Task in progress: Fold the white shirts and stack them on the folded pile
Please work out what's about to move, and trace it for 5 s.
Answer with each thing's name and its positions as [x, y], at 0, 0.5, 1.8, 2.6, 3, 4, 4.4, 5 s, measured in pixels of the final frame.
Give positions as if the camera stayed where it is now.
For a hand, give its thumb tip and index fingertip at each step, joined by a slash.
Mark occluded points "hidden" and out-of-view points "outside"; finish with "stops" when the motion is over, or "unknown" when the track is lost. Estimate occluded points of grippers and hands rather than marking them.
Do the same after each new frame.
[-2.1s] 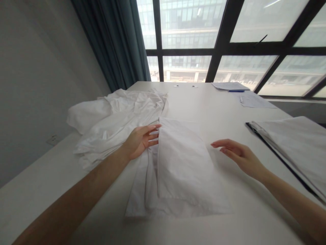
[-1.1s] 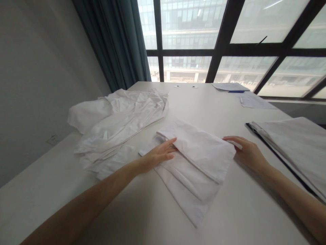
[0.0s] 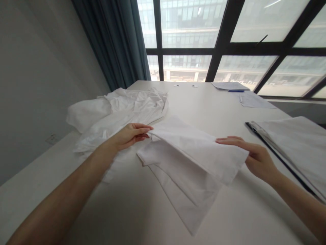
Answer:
partly folded white shirt: [191, 162] [184, 167] [188, 169] [183, 166] [183, 166] [183, 167] [179, 169] [179, 171]
left hand: [150, 132]/[151, 130] [151, 147]/[147, 145] [170, 173]/[176, 148] [175, 162]/[180, 151] [180, 184]/[184, 155] [193, 209]/[203, 183] [181, 208]/[195, 188] [202, 243]/[222, 219]
right hand: [232, 151]/[219, 145] [216, 181]/[199, 173] [210, 201]/[195, 186] [208, 176]/[198, 172] [208, 184]/[193, 167] [207, 142]/[202, 135] [196, 130]/[194, 130] [196, 133]/[194, 132]

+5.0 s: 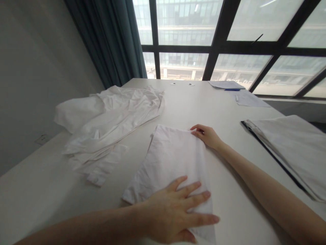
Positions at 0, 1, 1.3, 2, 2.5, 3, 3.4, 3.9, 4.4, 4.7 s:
partly folded white shirt: [174, 171] [169, 162] stops
left hand: outside/[217, 220] [191, 200]/[197, 190] [190, 205]/[200, 192] [191, 200]/[196, 193] [198, 219]/[204, 207] [195, 235]/[210, 216] outside/[210, 218] [195, 238]/[210, 199] [187, 221]/[205, 203] [188, 228]/[207, 207]
right hand: [192, 132]/[190, 132] [188, 140]/[181, 134] [188, 139]/[181, 134] [188, 140]/[180, 133] [189, 140]/[181, 133] [188, 147]/[178, 140] [187, 145]/[179, 135] [189, 139]/[183, 131] [190, 138]/[183, 131] [191, 137]/[185, 130]

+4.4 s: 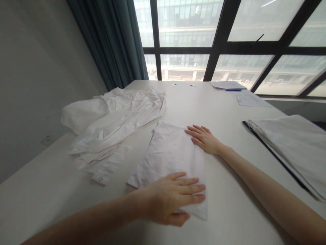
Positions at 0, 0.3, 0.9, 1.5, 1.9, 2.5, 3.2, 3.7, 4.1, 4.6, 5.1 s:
partly folded white shirt: [172, 162] [172, 162] [177, 166] [184, 172] stops
left hand: [190, 219]/[207, 201] [190, 226]/[209, 206] [171, 164]/[175, 146] [162, 138]/[162, 127] [162, 132]/[163, 131] [161, 128]/[161, 129] [160, 131]/[160, 131] [159, 130]/[160, 126] [174, 146]/[176, 136] [175, 151]/[173, 136] [168, 150]/[168, 137]
right hand: [192, 139]/[185, 132] [193, 137]/[186, 130] [191, 140]/[184, 135] [197, 136]/[190, 130] [197, 130]/[194, 127] [197, 130]/[195, 131] [200, 129]/[198, 130] [198, 131]/[194, 130] [186, 144]/[183, 135] [186, 147]/[183, 134] [195, 149]/[191, 135]

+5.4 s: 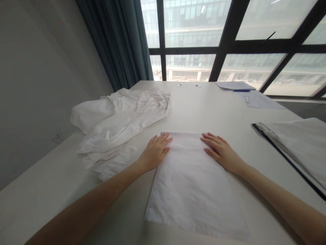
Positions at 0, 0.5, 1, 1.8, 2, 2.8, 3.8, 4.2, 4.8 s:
partly folded white shirt: [190, 176] [195, 172] [199, 164] [199, 164] [198, 164] [186, 153] [187, 153] [185, 154] [184, 153]
left hand: [168, 147]/[173, 139] [165, 143]/[166, 137] [170, 147]/[169, 145] [170, 150]/[168, 152] [172, 153]/[178, 150] [171, 152]/[175, 141] [179, 178]/[186, 153] [173, 167]/[178, 144] [187, 186]/[196, 169]
right hand: [206, 149]/[200, 139] [208, 145]/[203, 137] [212, 140]/[209, 133] [213, 140]/[209, 134] [213, 140]/[209, 134] [204, 154]/[197, 145] [202, 172]/[190, 159] [201, 182]/[187, 169] [203, 157]/[195, 152]

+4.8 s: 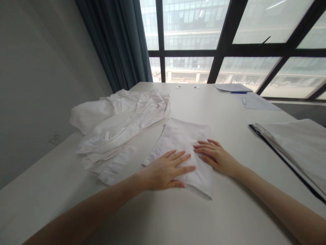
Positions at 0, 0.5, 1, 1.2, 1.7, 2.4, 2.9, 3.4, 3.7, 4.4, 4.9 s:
partly folded white shirt: [182, 153] [183, 151] [183, 151] [182, 151] [184, 145] [186, 140] [186, 140] [186, 136] stops
left hand: [185, 186]/[195, 168] [176, 166]/[183, 166] [187, 187]/[196, 172] [188, 197]/[198, 175] [183, 188]/[189, 183] [174, 154]/[178, 150] [174, 160]/[177, 147] [167, 148]/[169, 141] [167, 143]/[167, 141] [164, 138]/[166, 137] [162, 136]/[163, 136]
right hand: [201, 157]/[193, 153] [201, 160]/[194, 159] [202, 154]/[194, 150] [203, 151]/[197, 143] [212, 142]/[210, 139] [206, 147]/[204, 146] [202, 159]/[195, 148] [207, 155]/[201, 144] [211, 146]/[208, 144] [217, 137]/[213, 138] [216, 141]/[209, 137]

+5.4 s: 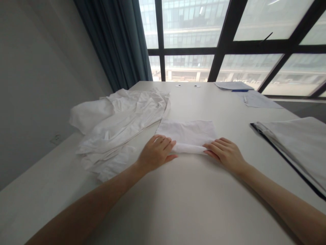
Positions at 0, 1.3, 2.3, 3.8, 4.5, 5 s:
partly folded white shirt: [186, 137] [188, 137] [188, 136] [187, 147] [189, 149] [191, 163]
left hand: [177, 154]/[174, 143] [164, 138]/[164, 137] [162, 137]/[161, 136] [169, 168]/[177, 149] [171, 181]/[181, 154] [200, 232]/[199, 179]
right hand: [204, 151]/[204, 148] [214, 140]/[215, 143] [221, 134]/[219, 138] [204, 155]/[198, 141] [208, 152]/[201, 139] [198, 141]/[191, 133]

